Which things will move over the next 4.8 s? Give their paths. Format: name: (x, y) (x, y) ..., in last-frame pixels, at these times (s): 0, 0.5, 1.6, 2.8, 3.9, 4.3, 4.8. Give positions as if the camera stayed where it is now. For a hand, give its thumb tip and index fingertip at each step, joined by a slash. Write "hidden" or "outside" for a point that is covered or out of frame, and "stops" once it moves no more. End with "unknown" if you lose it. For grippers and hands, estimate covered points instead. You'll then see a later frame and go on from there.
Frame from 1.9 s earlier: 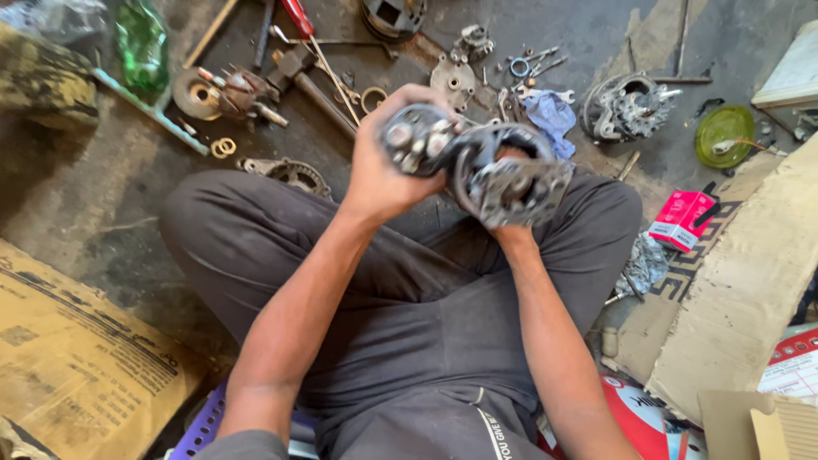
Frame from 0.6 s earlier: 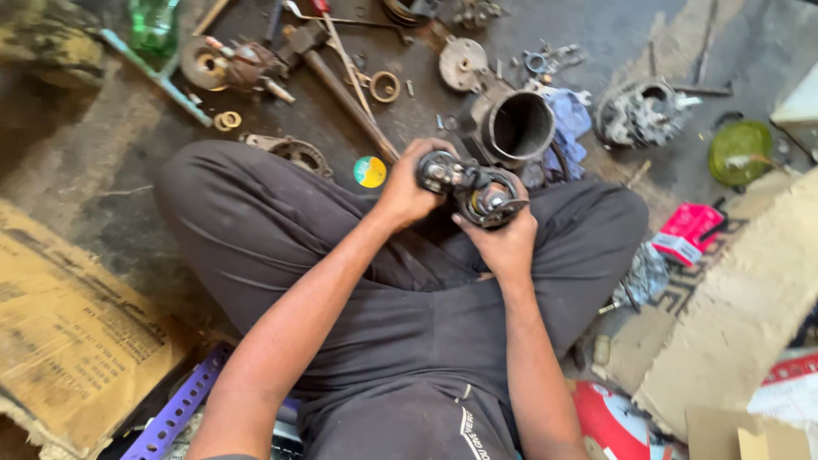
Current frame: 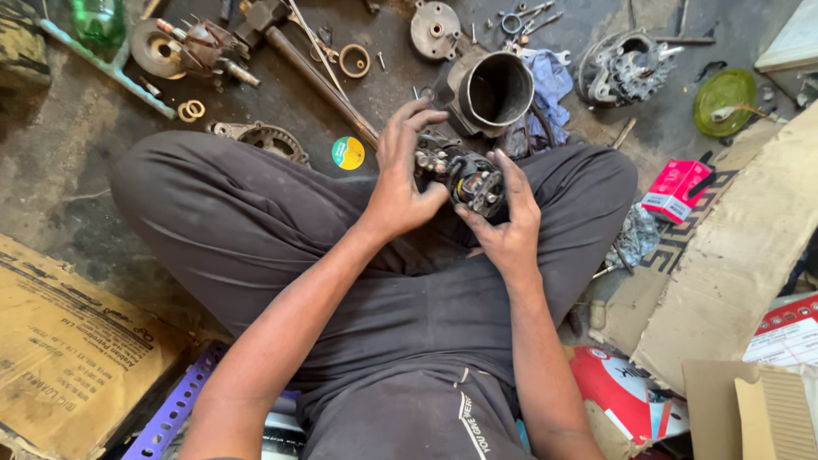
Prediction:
black starter motor assembly: (465, 179) (463, 159) (465, 159) (473, 154) (453, 159) (477, 153) (475, 155)
left hand: (442, 182)/(441, 124) (457, 179)/(461, 138) (466, 178)/(468, 122) (474, 153)/(489, 123) (366, 67)/(409, 89) (425, 60)/(458, 101) (436, 62)/(460, 105)
right hand: (457, 206)/(501, 152) (462, 187)/(497, 161) (478, 173)/(489, 143) (462, 192)/(506, 135) (455, 192)/(479, 139) (485, 189)/(504, 129) (496, 193)/(501, 132)

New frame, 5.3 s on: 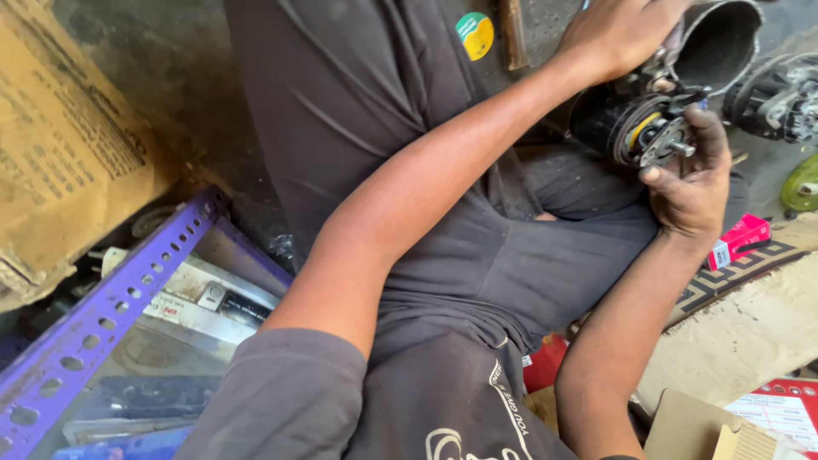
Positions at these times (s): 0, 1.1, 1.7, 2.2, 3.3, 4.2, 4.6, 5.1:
black starter motor assembly: (639, 124) (621, 118) (640, 131) (636, 137) (646, 119) (644, 124) (663, 131) (648, 119)
left hand: outside/(672, 42) outside (603, 169)/(707, 89) (592, 163)/(681, 97) (647, 93)/(675, 85) (647, 85)/(698, 77) (618, 161)/(723, 99) (608, 141)/(706, 88)
right hand: (645, 175)/(692, 118) (615, 163)/(665, 101) (617, 174)/(689, 121) (613, 178)/(675, 136) (621, 167)/(681, 129) (617, 172)/(679, 138) (634, 173)/(693, 136) (621, 165)/(682, 124)

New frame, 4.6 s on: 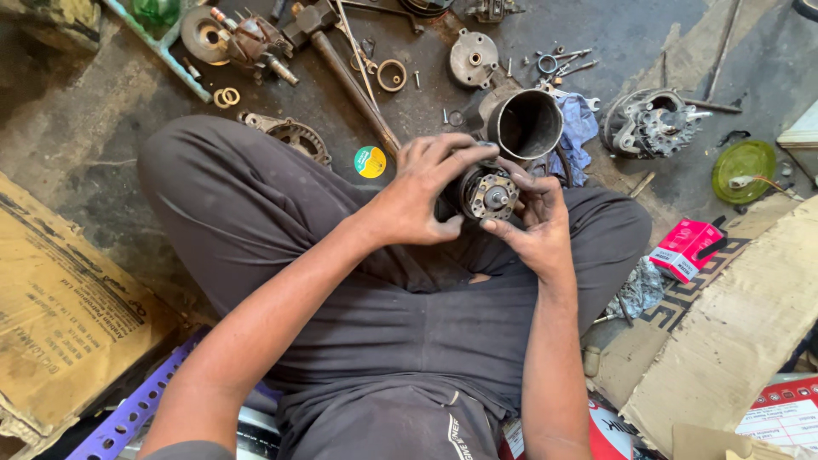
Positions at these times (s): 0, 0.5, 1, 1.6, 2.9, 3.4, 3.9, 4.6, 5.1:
black starter motor assembly: (482, 190) (474, 184) (465, 186) (465, 196) (465, 196) (464, 202) (466, 203) (472, 196) (465, 190)
left hand: (459, 223)/(494, 159) (454, 209)/(487, 154) (447, 210)/(476, 152) (444, 212)/(473, 162) (449, 215)/(474, 162) (448, 215)/(476, 168) (452, 221)/(479, 172) (453, 225)/(483, 165) (444, 218)/(475, 161)
right hand: (485, 227)/(517, 185) (477, 223)/(509, 178) (456, 222)/(498, 162) (452, 225)/(489, 181) (451, 223)/(483, 178) (468, 239)/(471, 184) (459, 235)/(498, 172) (463, 228)/(499, 177) (489, 47)/(511, 14)

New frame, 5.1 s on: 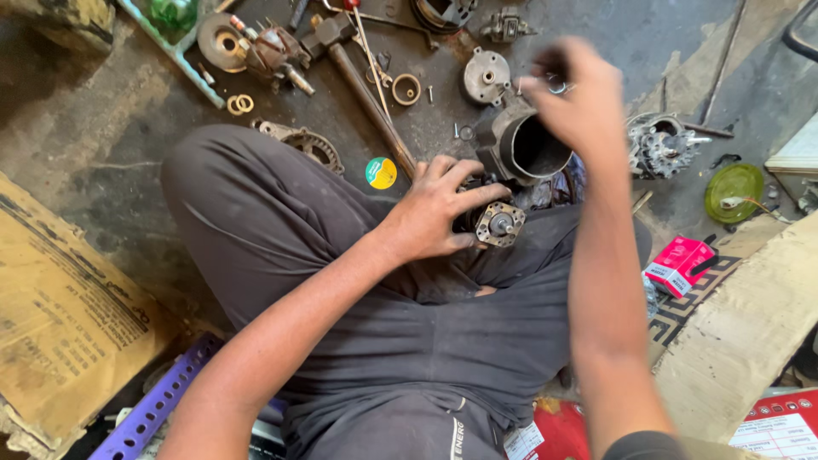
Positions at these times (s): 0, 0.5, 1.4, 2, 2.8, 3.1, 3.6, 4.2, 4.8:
black starter motor assembly: (491, 217) (478, 205) (485, 215) (479, 208) (489, 210) (493, 214) (492, 221) (485, 221) (492, 224)
round silver end cap: (487, 77) (538, 50) (509, 240) (503, 234) (513, 337) (488, 345) stops
left hand: (467, 242)/(504, 190) (458, 229)/(489, 174) (465, 244)/(496, 176) (463, 235)/(490, 174) (471, 238)/(491, 164) (471, 242)/(494, 170) (463, 241)/(496, 180) (460, 246)/(495, 185) (472, 252)/(507, 191)
right hand: (518, 82)/(541, 52) (507, 87)/(550, 7) (475, 249)/(544, 218) (466, 237)/(538, 214) (483, 354)/(538, 309) (492, 326)/(536, 297) (470, 237)/(522, 227) (469, 245)/(511, 200) (475, 252)/(517, 205)

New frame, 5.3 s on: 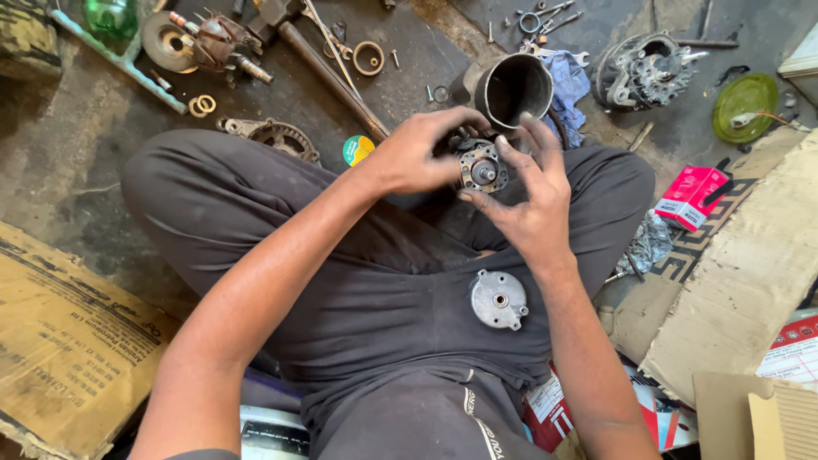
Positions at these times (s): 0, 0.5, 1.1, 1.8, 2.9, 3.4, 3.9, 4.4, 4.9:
black starter motor assembly: (476, 164) (480, 168) (470, 174) (470, 177) (465, 179) (449, 166) (457, 150) (466, 155) (465, 162)
round silver end cap: (498, 299) (498, 299) (498, 299) (498, 299) (509, 218) (479, 184) (497, 177) (508, 179) (497, 177)
left hand: (466, 165)/(486, 125) (467, 177)/(490, 121) (461, 207)/(489, 135) (469, 212)/(487, 141) (454, 209)/(483, 152) (455, 191)/(484, 133) (467, 183)/(492, 118) (474, 204)/(486, 130) (470, 211)/(494, 128)
right hand: (470, 198)/(505, 148) (467, 196)/(507, 147) (461, 203)/(493, 150) (478, 208)/(491, 153) (471, 252)/(531, 181) (452, 219)/(487, 162) (472, 203)/(515, 156) (517, 177)/(536, 157) (492, 198)/(527, 158)

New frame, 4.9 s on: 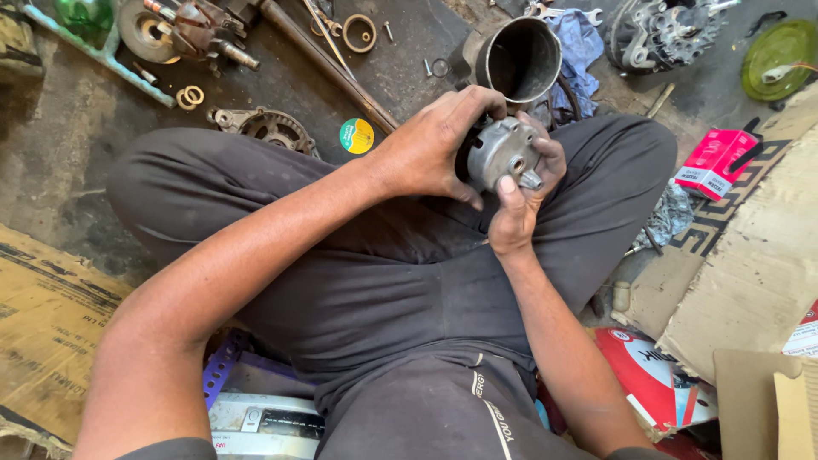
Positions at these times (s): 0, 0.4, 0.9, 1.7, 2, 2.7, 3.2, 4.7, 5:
black starter motor assembly: (469, 147) (462, 162) (464, 160) (462, 155) (465, 155) (461, 155) (446, 163) (474, 145) (475, 153)
round silver end cap: (505, 157) (492, 175) (499, 169) (496, 164) (498, 162) (494, 161) (481, 170) (535, 254) (489, 292)
blue cloth rag: (578, 49) (578, 49) (578, 49) (578, 49) (578, 49) (587, 30) (599, 40) (590, 53) (590, 53)
dark-handled pliers: (570, 95) (570, 95) (570, 95) (570, 95) (570, 95) (572, 67) (573, 44) (572, 90) (572, 90)
left hand: (476, 199)/(499, 109) (478, 189)/(506, 123) (470, 185)/(500, 120) (479, 190)/(508, 115) (481, 189)/(511, 110) (471, 192)/(508, 114) (466, 203)/(491, 125) (466, 186)/(494, 112) (465, 193)/(493, 121)
right hand: (500, 183)/(537, 139) (483, 185)/(513, 154) (494, 185)/(520, 165) (485, 178)/(518, 157) (489, 171)/(519, 150) (545, 82)/(563, 52) (561, 55)/(575, 60) (512, 283)/(552, 217) (477, 322)/(494, 258)

